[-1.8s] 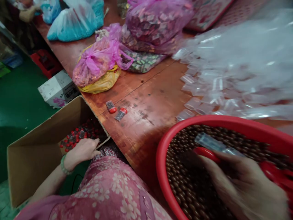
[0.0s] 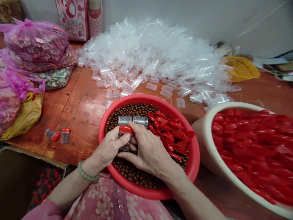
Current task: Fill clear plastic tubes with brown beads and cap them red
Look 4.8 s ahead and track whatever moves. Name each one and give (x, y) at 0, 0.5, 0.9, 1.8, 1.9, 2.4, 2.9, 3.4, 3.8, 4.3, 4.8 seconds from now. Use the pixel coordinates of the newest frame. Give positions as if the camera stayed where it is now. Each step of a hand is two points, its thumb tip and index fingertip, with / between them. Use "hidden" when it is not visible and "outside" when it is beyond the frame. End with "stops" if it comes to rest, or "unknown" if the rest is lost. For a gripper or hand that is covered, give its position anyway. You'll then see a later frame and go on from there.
bead-filled tube with red cap: (125, 137) (122, 145) (89, 143) hidden hidden hidden hidden hidden hidden hidden (69, 139)
clear plastic tube: (125, 120) (125, 120) (125, 120) (125, 120) (125, 120) (127, 122) (121, 128) (123, 132) (126, 136) (129, 141) (127, 132)
clear plastic tube: (141, 121) (141, 121) (141, 121) (135, 120) (136, 122) (140, 130) (137, 130) (137, 135) (138, 139) (139, 144) (135, 140)
left hand: (133, 134)/(134, 134) (124, 129)/(127, 139) (95, 137)/(99, 139) (116, 102)/(121, 99) (117, 102)/(121, 100) (129, 122)/(134, 118) (119, 127)/(126, 130) (121, 135)/(119, 137) (116, 139)/(121, 143) (132, 149)/(136, 142) (137, 145)/(136, 137)
right hand: (117, 150)/(125, 125) (117, 148)/(121, 142) (117, 148)/(114, 137) (135, 123)/(133, 118) (135, 126)/(134, 121) (133, 129)/(138, 134) (147, 136)/(133, 133) (136, 137)/(131, 138) (145, 151)/(135, 150) (145, 148)/(136, 141) (139, 144)/(133, 138)

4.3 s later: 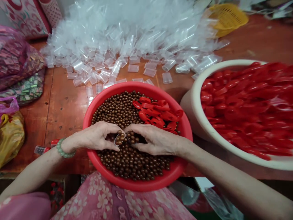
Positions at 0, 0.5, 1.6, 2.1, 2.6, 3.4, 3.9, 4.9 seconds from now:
clear plastic tube: (119, 138) (115, 131) (116, 133) (115, 132) (115, 129) (110, 131) (113, 128) (105, 126)
clear plastic tube: (131, 137) (127, 135) hidden hidden hidden hidden hidden (121, 143)
left hand: (120, 151)/(124, 141) (122, 147)/(122, 136) (122, 145)/(124, 138) (118, 144)/(123, 139) (119, 142)/(122, 136) (118, 138)/(122, 132) (118, 144)/(119, 127) (116, 132)/(114, 126)
right hand: (135, 144)/(125, 139) (129, 140)/(122, 136) (132, 140)/(121, 132) (123, 137)/(117, 136) (118, 137)/(113, 124) (114, 153)/(103, 125) (138, 122)/(132, 105) (137, 128)/(136, 128)

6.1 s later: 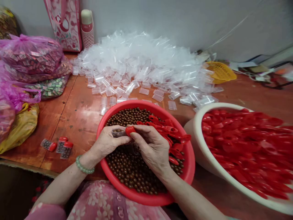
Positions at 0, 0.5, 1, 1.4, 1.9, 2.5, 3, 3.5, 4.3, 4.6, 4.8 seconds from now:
clear plastic tube: (119, 133) (120, 134) (118, 132) (127, 136) (127, 137) (125, 136) (126, 135) (127, 135) (126, 135) stops
red plastic cap: (130, 131) (133, 131) (144, 124) (150, 126) (143, 125) (137, 122) (136, 121) (138, 121) (127, 122) (124, 124) (124, 125)
left hand: (135, 140)/(132, 133) (134, 145)/(132, 139) (136, 138)/(132, 138) (143, 145)/(137, 142) (147, 147)/(137, 145) (127, 149)/(137, 136) (128, 143)/(138, 135) (130, 143)/(139, 134) (132, 144)/(138, 139) (134, 143)/(135, 144) (134, 141)/(134, 145)
right hand: (132, 133)/(133, 128) (129, 135)/(126, 128) (147, 124)/(141, 121) (155, 121)/(147, 119) (146, 120)/(142, 120) (139, 117)/(137, 118) (139, 117)/(136, 117) (141, 116)/(137, 117) (130, 118)/(127, 119) (126, 122)/(124, 121) (126, 123)/(125, 123)

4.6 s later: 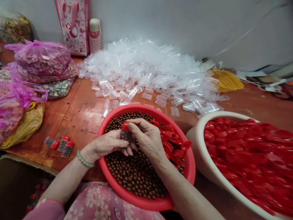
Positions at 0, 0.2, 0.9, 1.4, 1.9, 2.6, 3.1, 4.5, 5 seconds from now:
clear plastic tube: (126, 136) (125, 136) (126, 138) (126, 138) (122, 136) (119, 136) (145, 124) (123, 141) hidden
red plastic cap: (125, 126) (125, 127) (129, 132) (130, 131) (127, 130) (123, 130) (156, 116) (123, 131) hidden
left hand: (134, 145)/(135, 146) (134, 142)/(134, 147) (133, 144)/(133, 141) (133, 143)/(130, 143) (133, 140)/(129, 146) (128, 137)/(124, 145) (112, 113)/(129, 129) (122, 124)/(129, 123) unknown
right hand: (127, 124)/(125, 124) (127, 125)/(126, 125) (128, 134)/(126, 131) (128, 133)/(125, 130) (118, 151)/(124, 124) (119, 142)/(118, 124) (131, 129)/(147, 108) (120, 145)/(119, 126) (139, 158)/(131, 143)

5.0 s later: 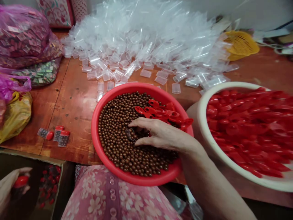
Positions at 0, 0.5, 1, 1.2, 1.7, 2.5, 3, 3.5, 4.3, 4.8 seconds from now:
clear plastic tube: (131, 133) (127, 129) (129, 135) (126, 130) (121, 123) (116, 119) (118, 119) (121, 123) stops
red plastic cap: hidden hidden hidden hidden hidden (125, 122) (137, 112) (134, 109) (126, 112) (127, 114)
right hand: (135, 141)/(127, 127) (129, 134)/(124, 124) (129, 141)/(122, 131) (136, 137)/(128, 123) (138, 111)/(134, 109) (125, 116)/(120, 110) (131, 116)/(130, 107) (131, 112)/(129, 103) (124, 114)/(123, 107) (126, 117)/(124, 112)

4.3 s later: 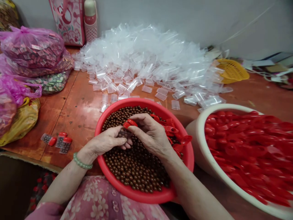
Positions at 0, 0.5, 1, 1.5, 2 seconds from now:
red plastic cap: (130, 124) (131, 127) (134, 127) (137, 122) (140, 117)
left hand: (133, 143)/(131, 138) (131, 140)/(130, 137) (131, 138)/(131, 134) (131, 141)/(131, 131) (131, 135)/(133, 131)
right hand: (128, 126)/(127, 120) (130, 129)/(128, 124) (135, 130)/(133, 125) (137, 123)/(137, 118) (139, 118)/(141, 113)

